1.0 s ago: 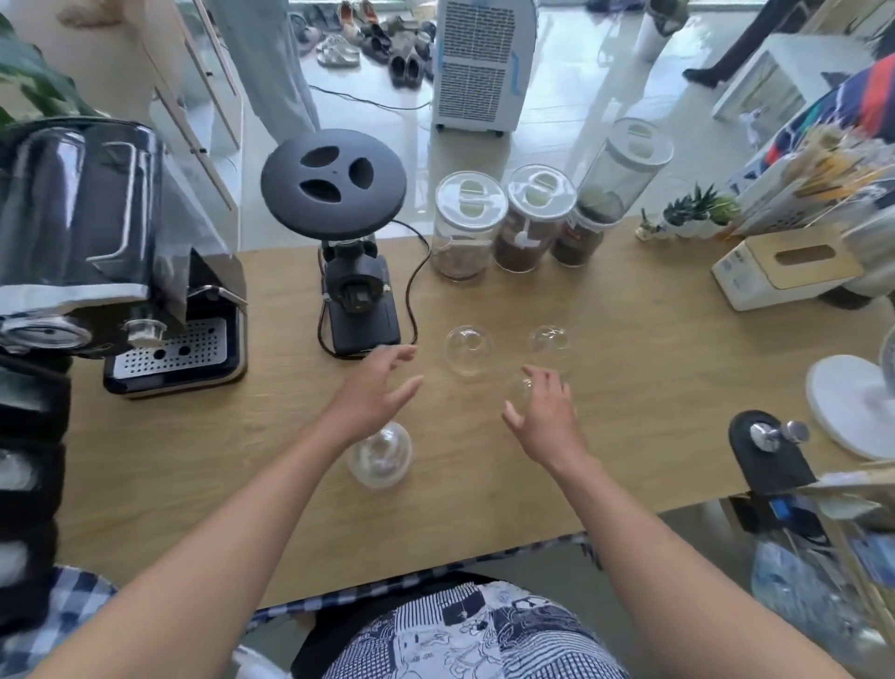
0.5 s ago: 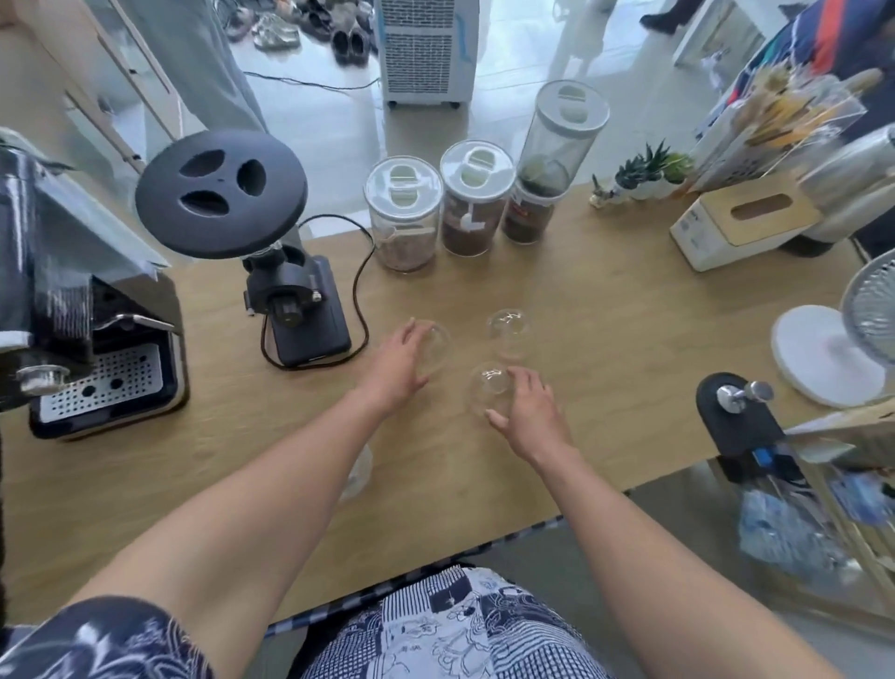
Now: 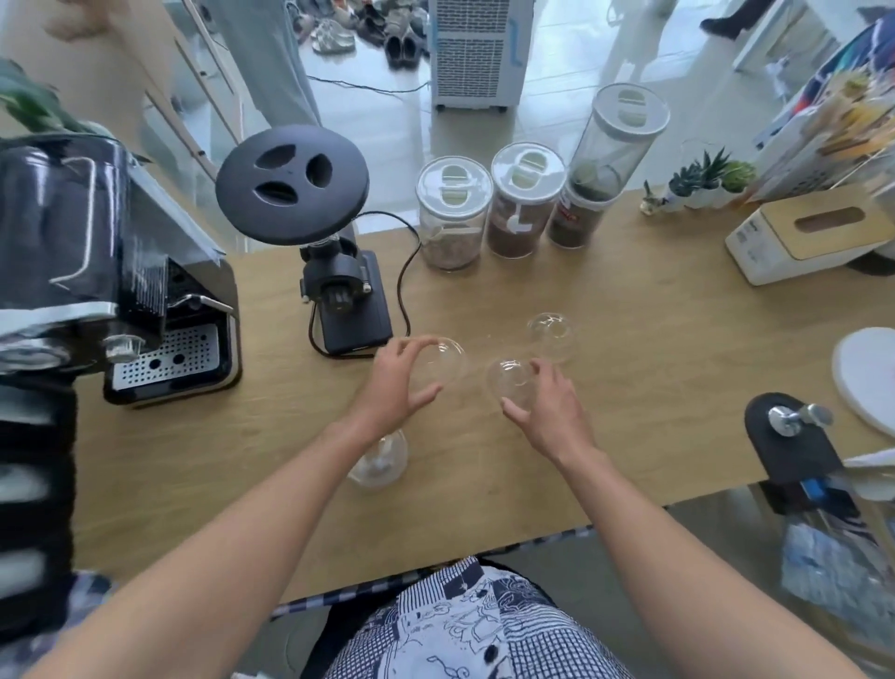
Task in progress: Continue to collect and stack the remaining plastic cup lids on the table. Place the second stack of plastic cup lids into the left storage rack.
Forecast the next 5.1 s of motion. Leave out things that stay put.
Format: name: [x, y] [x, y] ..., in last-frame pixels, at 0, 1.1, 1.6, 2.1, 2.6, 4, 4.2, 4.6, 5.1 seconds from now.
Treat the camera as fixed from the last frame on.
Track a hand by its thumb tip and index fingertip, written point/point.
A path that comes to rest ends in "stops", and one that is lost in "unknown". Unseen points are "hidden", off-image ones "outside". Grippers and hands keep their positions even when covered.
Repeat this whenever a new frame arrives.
stack of clear plastic dome lids: [379, 458] [386, 435] [399, 429] [393, 431] [344, 456] [243, 503] [254, 502] [240, 510] [60, 500]
clear plastic dome lid: [550, 336] [550, 336] [550, 336] [544, 336] [450, 392] hidden hidden hidden hidden
left hand: [444, 385]/[438, 340] [392, 477]/[332, 390] [406, 465]/[371, 396] [406, 460]/[378, 395] [347, 490]/[318, 422] [132, 521]/[183, 519] [150, 521]/[199, 514] [134, 529]/[185, 521] outside
right hand: [504, 401]/[535, 367] [376, 454]/[392, 399] [392, 442]/[404, 386] [518, 354]/[547, 316] [438, 414]/[459, 371] [168, 506]/[238, 486] [171, 512]/[217, 511] [147, 520]/[195, 532] outside

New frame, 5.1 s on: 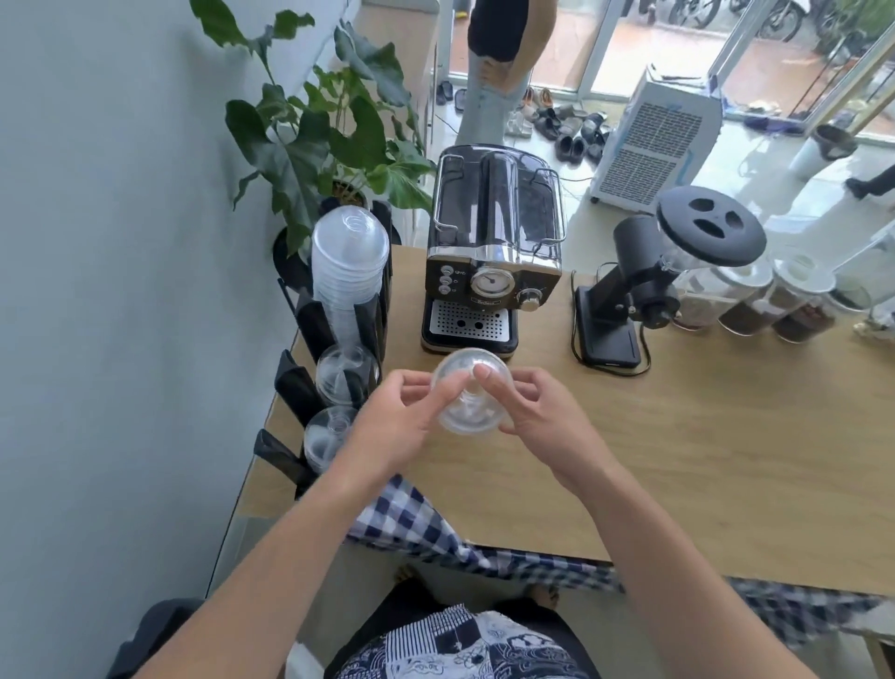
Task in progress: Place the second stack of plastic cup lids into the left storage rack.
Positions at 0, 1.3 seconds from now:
stack of clear plastic dome lids: [471, 391] [328, 432]
left hand: [471, 372]/[443, 378] [329, 403]/[298, 425]
right hand: [478, 365]/[489, 371] [328, 405]/[375, 429]

